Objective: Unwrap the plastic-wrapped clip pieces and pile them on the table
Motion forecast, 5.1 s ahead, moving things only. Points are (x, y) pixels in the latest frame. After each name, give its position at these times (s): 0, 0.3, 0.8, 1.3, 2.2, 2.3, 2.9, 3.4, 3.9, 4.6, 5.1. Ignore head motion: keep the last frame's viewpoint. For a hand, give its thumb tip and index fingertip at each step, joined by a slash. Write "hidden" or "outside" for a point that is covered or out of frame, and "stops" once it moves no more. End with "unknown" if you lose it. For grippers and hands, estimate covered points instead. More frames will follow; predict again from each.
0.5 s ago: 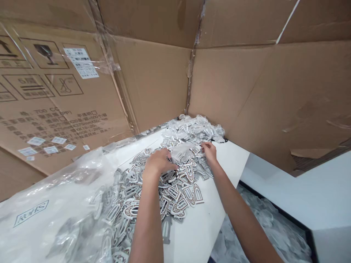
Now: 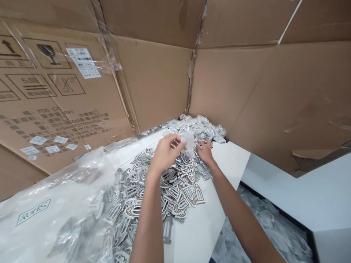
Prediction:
clear plastic wrapper: (188, 142) (186, 170) (189, 178) (175, 148) (174, 153) (176, 154) (173, 156) (177, 142) (193, 150) (193, 141) (189, 139)
left hand: (184, 142)/(183, 147) (187, 161)/(185, 153) (180, 175)/(183, 171) (170, 143)/(170, 142) (177, 154)/(177, 157) (181, 152)/(181, 155) (173, 167)/(165, 159) (169, 147)/(166, 150) (191, 160)/(190, 161) (194, 153)/(189, 153) (187, 141)/(185, 147)
right hand: (197, 146)/(196, 142) (197, 145)/(197, 142) (200, 143)/(201, 141) (199, 145)/(197, 142) (212, 141)/(215, 145) (212, 141)/(215, 145) (211, 141)/(214, 144) (206, 141)/(208, 138) (192, 148)/(193, 147) (192, 149)/(192, 146) (198, 142)/(196, 142)

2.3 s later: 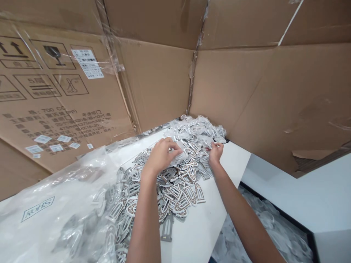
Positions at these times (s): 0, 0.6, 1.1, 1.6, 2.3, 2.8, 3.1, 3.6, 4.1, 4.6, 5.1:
clear plastic wrapper: (178, 153) (174, 155) (178, 141) (194, 150) (194, 141) (190, 139) (183, 141) (197, 144) hidden hidden hidden
left hand: (182, 151)/(182, 154) (174, 166)/(166, 159) (171, 147)/(168, 149) (192, 159)/(191, 160) (194, 153)/(190, 153) (188, 141)/(186, 147) (179, 136)/(180, 141) (194, 135)/(196, 138) (260, 211)/(242, 197) (212, 173)/(209, 165) (189, 146)/(187, 145)
right hand: (213, 141)/(216, 145) (211, 141)/(214, 144) (206, 140)/(208, 138) (193, 148)/(194, 146) (193, 149)/(193, 146) (199, 142)/(197, 142) (204, 144)/(205, 141) (196, 144)/(195, 141) (198, 143)/(195, 137) (201, 138)/(201, 131) (192, 146)/(196, 146)

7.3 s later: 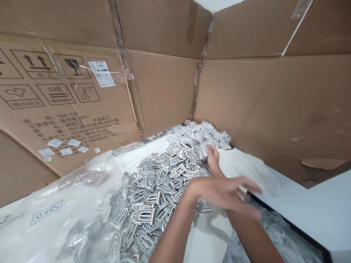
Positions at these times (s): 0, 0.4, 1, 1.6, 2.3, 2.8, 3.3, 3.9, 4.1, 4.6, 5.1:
clear plastic wrapper: (204, 151) (203, 151) (201, 150) (193, 151) (258, 177) hidden hidden hidden hidden hidden hidden
clear plastic wrapper: hidden hidden hidden hidden hidden (202, 137) (191, 144) (186, 145) (181, 142) (185, 149) (231, 160)
arch-shaped metal clip: hidden hidden hidden hidden hidden (202, 137) (191, 144) (186, 148) hidden hidden hidden
left hand: (252, 201)/(245, 186) (213, 167)/(209, 152) (199, 149)/(201, 149) (194, 146)/(192, 150) (268, 236)/(268, 214) (216, 187)/(211, 179) (195, 152)/(190, 148) (182, 143)/(183, 147) (176, 135)/(178, 139) (177, 136)/(178, 141) (233, 169)/(236, 169)
right hand: (207, 145)/(206, 148) (200, 147)/(199, 146) (200, 153)/(201, 145) (204, 146)/(203, 149) (200, 148)/(197, 143) (202, 141)/(204, 137) (193, 142)/(193, 142) (195, 141)/(194, 142) (201, 145)/(200, 143) (204, 148)/(207, 145) unknown

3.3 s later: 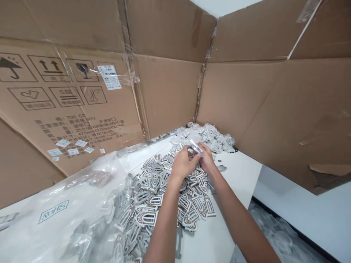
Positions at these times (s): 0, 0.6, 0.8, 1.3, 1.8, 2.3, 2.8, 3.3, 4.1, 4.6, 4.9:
clear plastic wrapper: (196, 147) (191, 147) (186, 144) (189, 151) (237, 164) hidden hidden hidden hidden hidden hidden
clear plastic wrapper: hidden hidden hidden hidden hidden (198, 145) (194, 147) (192, 149) (180, 132) (296, 203) (282, 228)
left hand: (200, 155)/(194, 151) (187, 145)/(187, 149) (181, 137)/(183, 141) (182, 139)/(183, 143) (240, 173)/(243, 173) (204, 165)/(200, 154) (198, 153)/(192, 142) (189, 149)/(189, 150) (170, 135)/(171, 140) (246, 207)/(253, 196) (214, 181)/(211, 177)
right hand: (197, 144)/(197, 145) (199, 144)/(198, 145) (205, 147)/(204, 146) (207, 151)/(211, 148) unknown

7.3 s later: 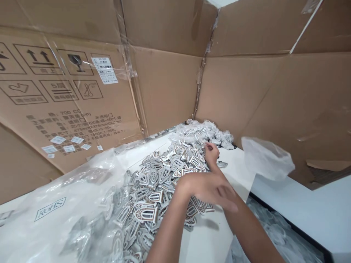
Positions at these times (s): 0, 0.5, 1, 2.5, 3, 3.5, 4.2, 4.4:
clear plastic wrapper: hidden (210, 145) (209, 158) (193, 149) (203, 154) (195, 149) (200, 161) (200, 161)
arch-shaped metal clip: hidden (210, 145) (209, 158) hidden hidden hidden hidden hidden
left hand: (241, 216)/(240, 206) (208, 166)/(205, 155) (208, 162)/(204, 159) (186, 143)/(187, 145) (195, 164)/(192, 154) (188, 149)/(191, 144) (191, 163)/(194, 162) (191, 160)/(193, 162)
right hand: (205, 146)/(206, 144) (210, 141)/(213, 139) (206, 143)/(202, 141) unknown

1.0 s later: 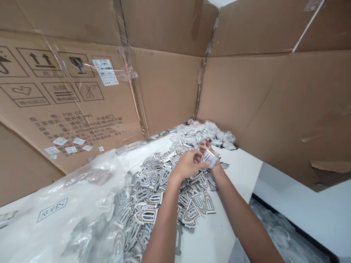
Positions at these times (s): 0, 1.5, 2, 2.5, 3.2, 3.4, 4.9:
clear plastic wrapper: (210, 159) (194, 150) (204, 155) (197, 150) (202, 161) (201, 162) (338, 232)
left hand: (210, 163)/(205, 160) (187, 144)/(188, 145) (196, 164)/(193, 154) (190, 150)/(192, 145) (192, 164)/(196, 163) (192, 160)/(194, 163) (193, 156)/(195, 148)

